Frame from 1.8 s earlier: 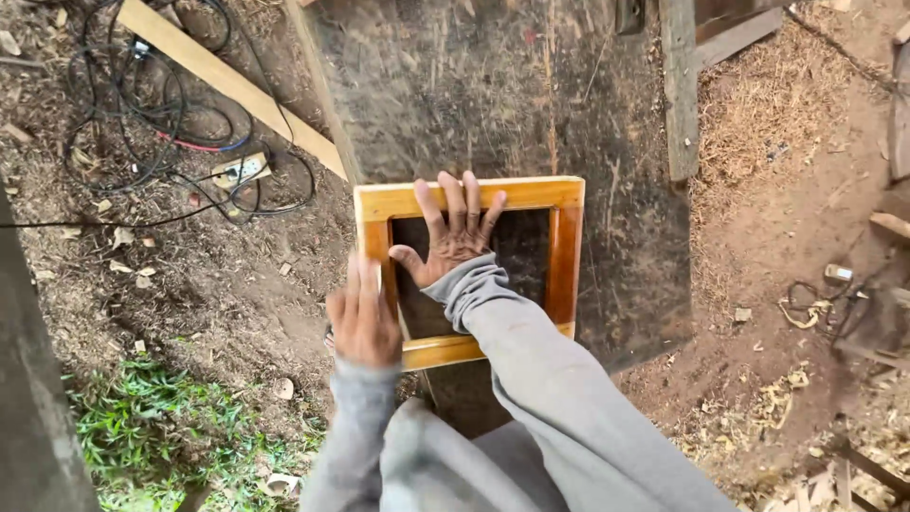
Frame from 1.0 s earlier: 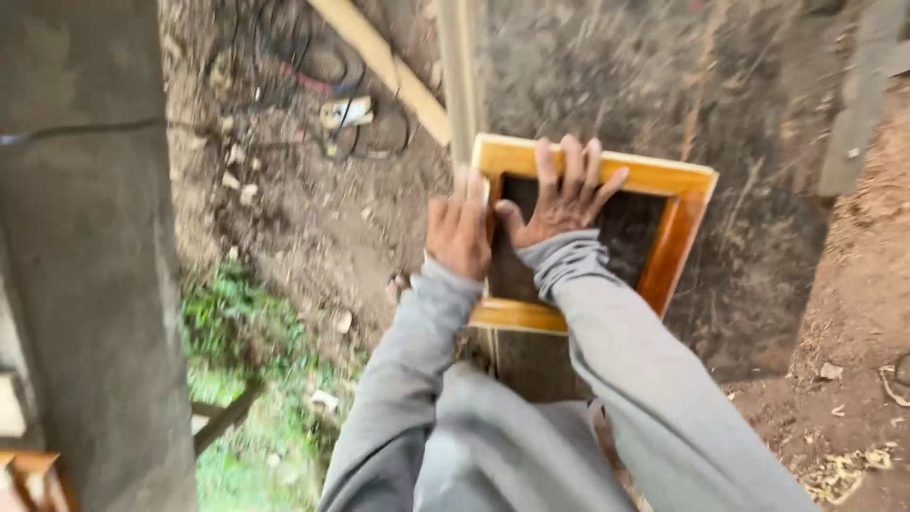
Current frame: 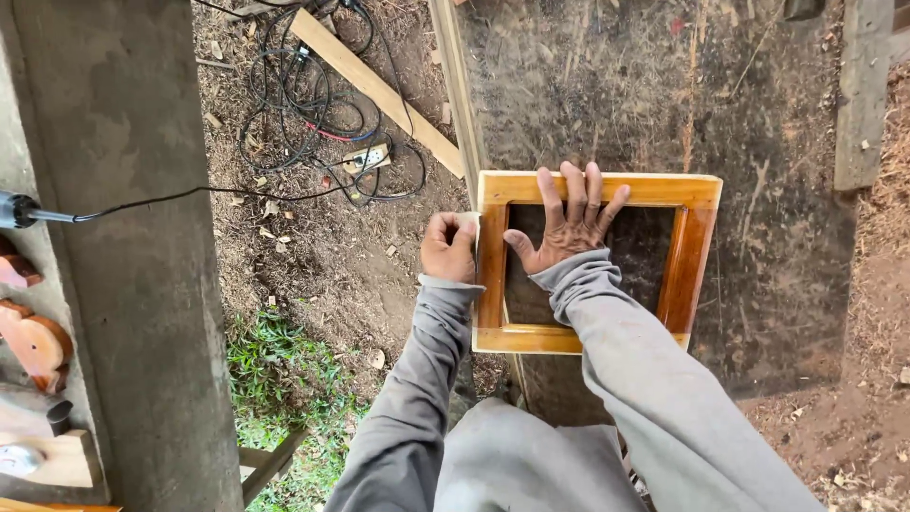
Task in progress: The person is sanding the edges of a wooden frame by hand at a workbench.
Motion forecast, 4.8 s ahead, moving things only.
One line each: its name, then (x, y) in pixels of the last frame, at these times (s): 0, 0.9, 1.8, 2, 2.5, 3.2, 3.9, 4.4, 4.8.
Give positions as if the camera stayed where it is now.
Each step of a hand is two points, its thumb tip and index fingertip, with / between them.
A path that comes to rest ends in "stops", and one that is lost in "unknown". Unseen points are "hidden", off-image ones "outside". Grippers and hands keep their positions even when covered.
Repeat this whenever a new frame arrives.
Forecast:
small folded piece of sandpaper: (469, 225) (472, 190) (492, 250) (499, 188) (489, 266) (478, 313) (478, 335) stops
left hand: (469, 223)/(466, 222) (469, 178)/(467, 189) (483, 218)/(476, 226) (487, 181)/(477, 191) (478, 265)/(473, 270) (470, 312)/(466, 318) (474, 322)/(464, 323) (467, 329)/(463, 332) (471, 329)/(466, 334)

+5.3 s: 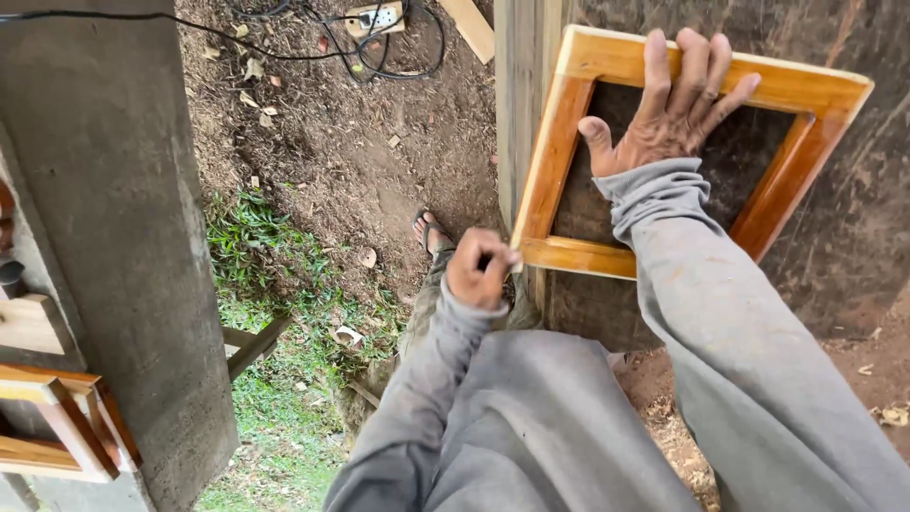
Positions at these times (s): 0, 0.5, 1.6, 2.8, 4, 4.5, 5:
small folded piece of sandpaper: (515, 262) (533, 218) (571, 62) (509, 248) (517, 251) (566, 117) outside
left hand: (509, 243)/(504, 249) (516, 203)/(521, 202) (566, 56)/(551, 66) (508, 237)/(500, 239) (512, 231)/(505, 241) (549, 113)/(551, 116) outside

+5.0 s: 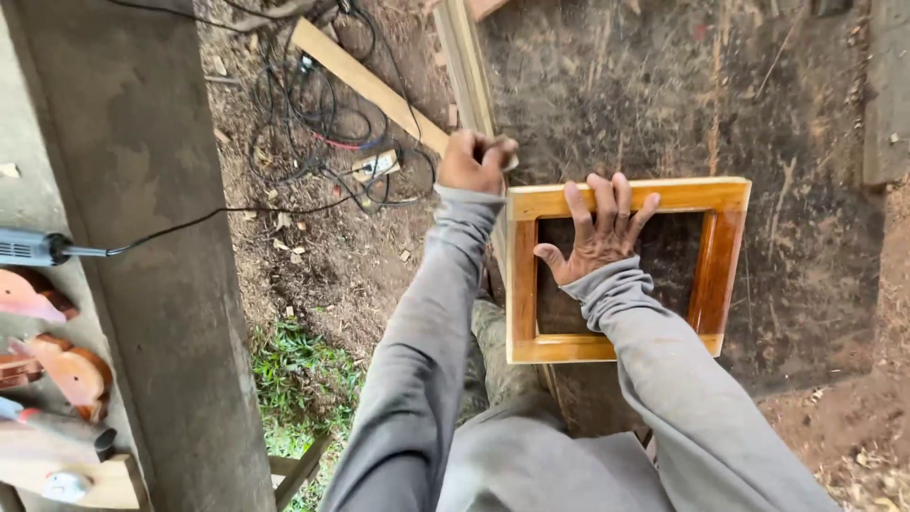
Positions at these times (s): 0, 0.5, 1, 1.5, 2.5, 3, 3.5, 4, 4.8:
varnished wooden frame: (621, 272) (594, 252) (605, 246) (614, 277) (714, 333) (739, 373) (599, 325) (595, 355) (602, 366)
small folded piece of sandpaper: (509, 158) (364, 376) (473, 305) (621, 431) hidden hidden hidden hidden hidden
left hand: (502, 148)/(494, 159) (373, 374)/(366, 386) (481, 299)/(473, 284) (620, 420)/(599, 388) outside/(668, 504) outside/(645, 497) (483, 444)/(492, 426) (526, 441)/(532, 422) (507, 404)/(514, 393)
right hand: (534, 245)/(573, 182) (486, 276)/(520, 210) (605, 343)/(632, 340) (676, 333)/(643, 314) (669, 345)/(649, 305) (711, 343)/(680, 300) (714, 307)/(679, 284) (679, 294)/(669, 272) (718, 319)/(704, 309)

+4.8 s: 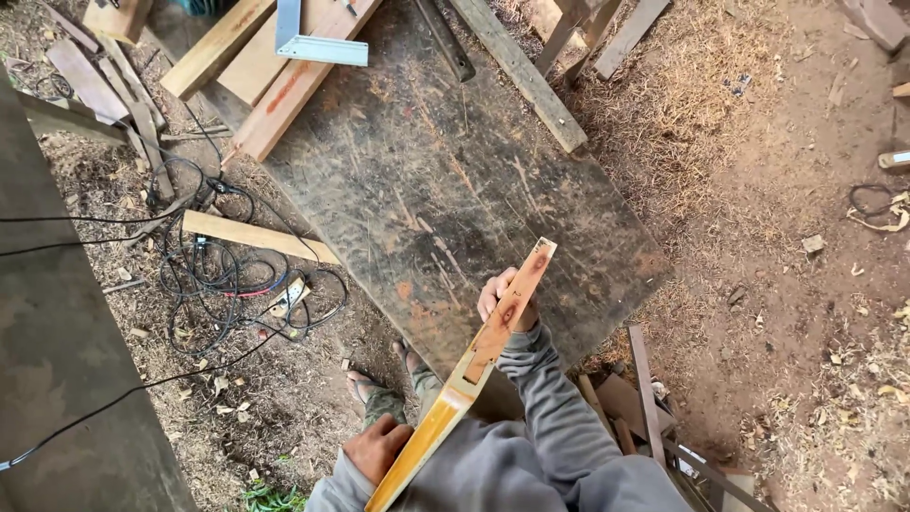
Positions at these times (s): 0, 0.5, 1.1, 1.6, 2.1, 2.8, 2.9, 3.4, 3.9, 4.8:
varnished wooden frame: (462, 377) (445, 329) (432, 295) (382, 286) (379, 292) (377, 293) (381, 289) (377, 296) stops
small folded piece of sandpaper: hidden hidden (403, 432) (394, 404) (381, 397) (359, 385) (345, 352) (296, 294) (305, 305) (306, 298)
left hand: (405, 450)/(410, 437) (399, 434)/(396, 418) (388, 417)/(387, 420) (388, 398)/(385, 403) (362, 383)/(366, 387) (343, 370)/(343, 375) (330, 343)/(333, 351) (288, 298)/(296, 302) stops
right hand: (522, 293)/(504, 291) (493, 255)/(491, 257) (425, 250)/(434, 219) (368, 359)/(347, 329) stops

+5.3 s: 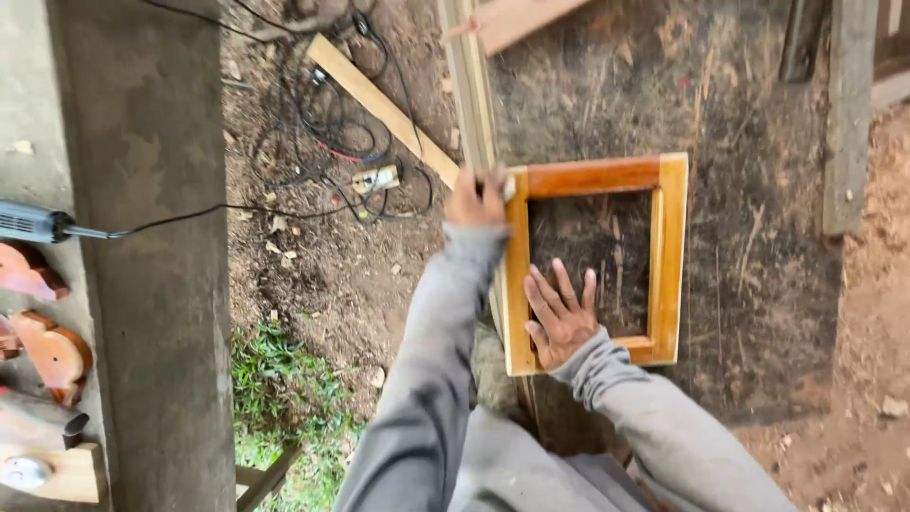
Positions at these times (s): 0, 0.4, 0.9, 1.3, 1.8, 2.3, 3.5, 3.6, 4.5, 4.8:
small folded piece of sandpaper: (506, 186) (496, 188) (495, 229) (513, 197) (509, 191) (513, 219) (512, 227) (509, 309) (512, 311) (473, 397)
left hand: (495, 179)/(491, 189) (486, 176)/(485, 182) (516, 242)/(500, 225) (508, 215)/(506, 191) (509, 231)/(502, 196) (514, 232)/(506, 200) (519, 273)/(507, 235) (518, 325)/(505, 286) (509, 339)/(502, 318) (481, 408)/(479, 388)

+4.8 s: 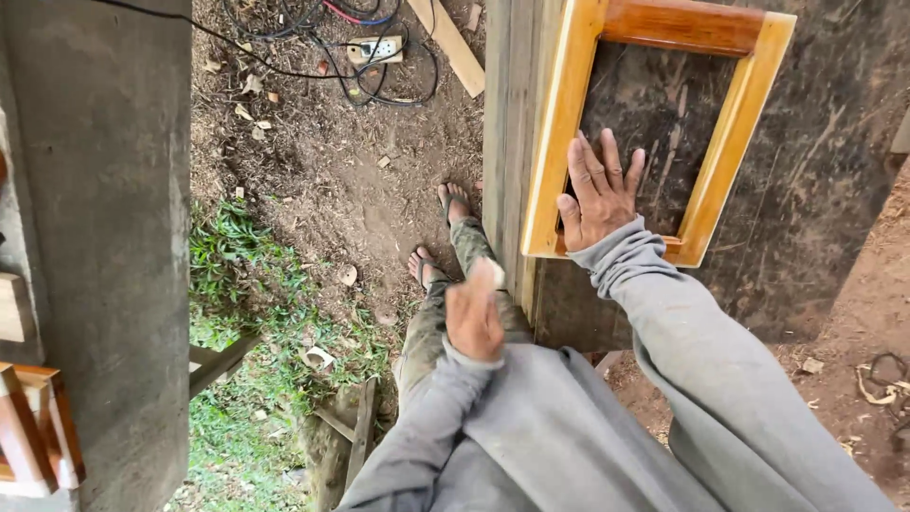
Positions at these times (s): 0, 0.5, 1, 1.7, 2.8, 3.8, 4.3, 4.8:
varnished wooden frame: (648, 135) (653, 125) (663, 124) (665, 127) (657, 122) (660, 139) (654, 108) (619, 129)
small folded piece of sandpaper: (488, 273) (538, 232) (555, 180) (541, 228) (544, 181) (559, 114) (489, 182) (511, 246)
left hand: (494, 289)/(499, 262) (523, 251)/(531, 214) (540, 213)/(544, 176) (534, 238)/(532, 218) (531, 178)/(536, 184) (557, 73)/(554, 82) (489, 163)/(489, 163) (516, 249)/(503, 251)

